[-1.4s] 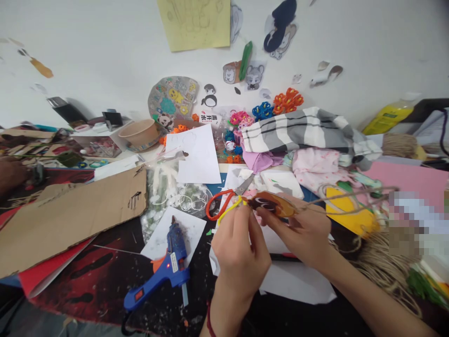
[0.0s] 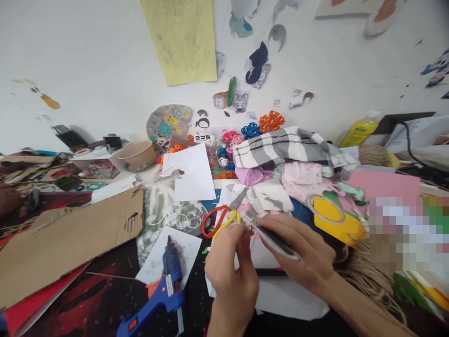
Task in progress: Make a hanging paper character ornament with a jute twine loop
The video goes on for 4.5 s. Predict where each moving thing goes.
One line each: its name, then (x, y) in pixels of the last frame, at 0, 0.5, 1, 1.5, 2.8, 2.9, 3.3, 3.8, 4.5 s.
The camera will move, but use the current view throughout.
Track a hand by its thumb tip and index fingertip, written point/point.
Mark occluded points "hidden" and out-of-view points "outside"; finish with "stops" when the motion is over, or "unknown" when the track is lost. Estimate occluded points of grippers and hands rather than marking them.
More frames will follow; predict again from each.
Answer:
brown paper character ornament with twine loop: (274, 241) (269, 198) (255, 205) (251, 210) (255, 214) (264, 210) (262, 208) (262, 206) (259, 208)
left hand: (242, 238)/(250, 231) (232, 222)/(235, 237) (239, 225)/(244, 223) (242, 230)/(248, 229) (242, 232)/(247, 235) (238, 232)/(242, 235) (231, 233)/(226, 209) (244, 228)/(246, 233) (244, 228)/(246, 227)
right hand: (271, 234)/(257, 221) (258, 208)/(262, 218) (252, 216)/(257, 232) (251, 219)/(252, 237) (255, 225)/(256, 239) (261, 227)/(261, 238) (261, 223)/(260, 236) (258, 216)/(261, 231) (250, 219)/(253, 223)

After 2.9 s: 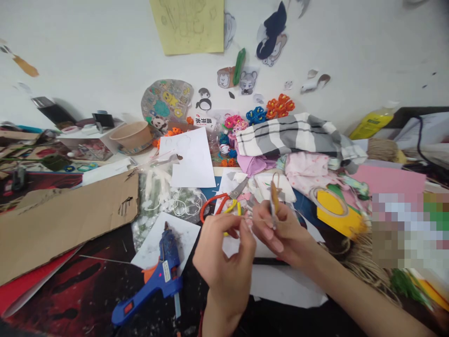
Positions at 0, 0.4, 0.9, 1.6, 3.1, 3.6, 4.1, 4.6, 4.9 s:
scissors with red and yellow handles: (229, 198) (229, 198) (229, 198) (229, 198) (231, 200) (220, 131) (267, 64) (278, 79) (280, 75)
left hand: (241, 223)/(247, 227) (235, 223)/(230, 198) (248, 218)/(250, 224) (248, 219)/(252, 218) (237, 212)/(228, 200) (223, 158)/(215, 158) (250, 127)/(241, 90) (262, 139)/(246, 94) (258, 139)/(245, 100)
right hand: (270, 219)/(268, 230) (270, 215)/(267, 228) (266, 207)/(268, 223) (256, 210)/(258, 214) unknown

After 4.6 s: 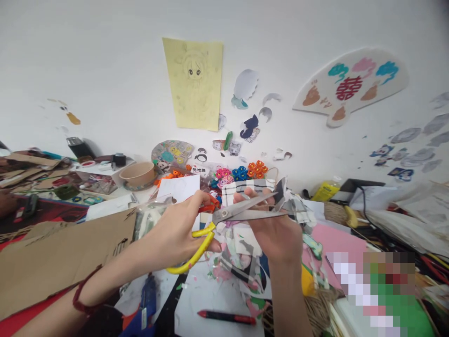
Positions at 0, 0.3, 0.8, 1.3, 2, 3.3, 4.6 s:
scissors with red and yellow handles: (220, 216) (220, 216) (222, 219) (222, 220) (219, 221) (216, 221) (207, 209)
left hand: (216, 235)/(212, 207) (214, 234)/(210, 213) (215, 239)/(210, 218) (214, 239)/(209, 220) (216, 243)/(205, 225) (211, 240)/(193, 230) (206, 236)/(197, 203)

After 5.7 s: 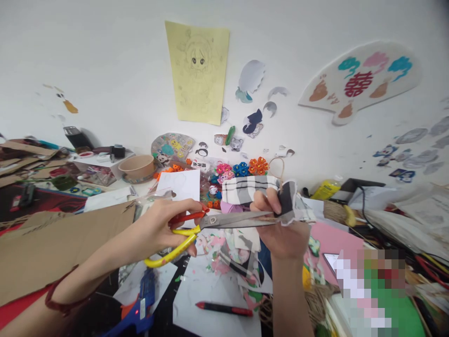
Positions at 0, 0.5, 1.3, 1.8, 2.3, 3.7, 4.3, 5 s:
brown paper character ornament with twine loop: (286, 201) (286, 202) (289, 202) (289, 202) (286, 201) (280, 186) (283, 193) (259, 193)
scissors with red and yellow handles: (210, 220) (211, 222) (214, 224) (214, 225) (212, 224) hidden (196, 212) (214, 223)
left hand: (201, 249)/(202, 212) (203, 250)/(202, 218) (202, 250)/(202, 226) (201, 246)/(202, 229) (205, 249)/(195, 233) unknown
right hand: (283, 211)/(287, 207) (282, 211)/(284, 209) (286, 205)/(280, 214) (287, 200)/(281, 213) (282, 208)/(282, 212) (277, 196)/(272, 196) (276, 200)/(273, 198) (255, 206)/(253, 204)

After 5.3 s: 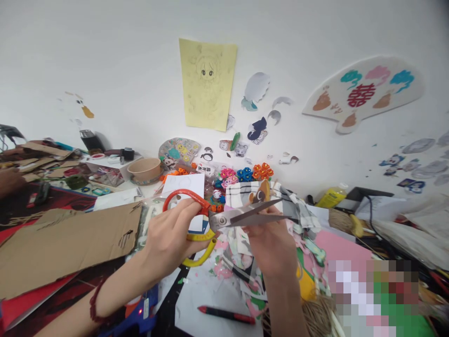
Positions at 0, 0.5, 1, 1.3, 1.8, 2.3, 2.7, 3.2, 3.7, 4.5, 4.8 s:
brown paper character ornament with twine loop: (261, 195) (258, 194) (256, 194) (268, 194) (266, 199) (266, 198) (267, 200) (267, 199) (268, 200) (269, 200) (275, 196)
scissors with red and yellow handles: (220, 221) (218, 217) (208, 206) (199, 209) (209, 220) (211, 219) (208, 215) (212, 221) (213, 223) (212, 225) (205, 216)
left hand: (211, 230)/(202, 208) (210, 231)/(200, 209) (202, 219)/(192, 213) (192, 231)/(188, 206) (203, 237)/(196, 221) (208, 236)/(198, 225) (205, 231)/(193, 227) (210, 236)/(196, 237) (210, 238)/(194, 242) (208, 237)/(191, 246) (202, 233)/(188, 236)
right hand: (262, 207)/(256, 208) (259, 207)/(255, 211) (256, 200)/(254, 202) (260, 199)/(262, 194) (263, 203)/(263, 203) (262, 202)/(263, 202) (264, 202)/(265, 202) (264, 202)/(264, 201) (264, 202)/(264, 204) (264, 202)/(267, 204) (269, 202)/(272, 202)

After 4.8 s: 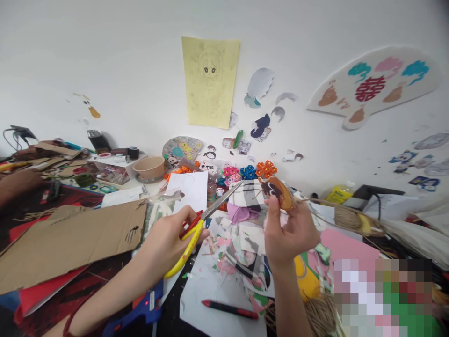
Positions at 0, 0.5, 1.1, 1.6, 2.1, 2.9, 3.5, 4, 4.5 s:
brown paper character ornament with twine loop: (278, 192) (284, 191) (277, 198) (270, 197) (270, 197) (280, 191) (273, 190) (279, 194) (283, 197)
scissors with red and yellow handles: (208, 212) (203, 212) (217, 226) (218, 217) (217, 217) (211, 219) (213, 211) (216, 213) (225, 225)
left hand: (205, 229)/(191, 231) (196, 239)/(190, 222) (210, 251)/(205, 235) (217, 239)/(207, 230) (214, 237)/(202, 233) (205, 239)/(195, 235) (202, 241)/(201, 220) (210, 247)/(209, 212) (210, 248)/(215, 222)
right hand: (272, 198)/(275, 198) (276, 198)/(280, 198) (274, 198)/(273, 199) (271, 200)/(272, 199) (272, 200)/(273, 201) (275, 195)/(277, 196) (267, 198)/(262, 196) (267, 197)/(266, 196) (268, 200)/(262, 189)

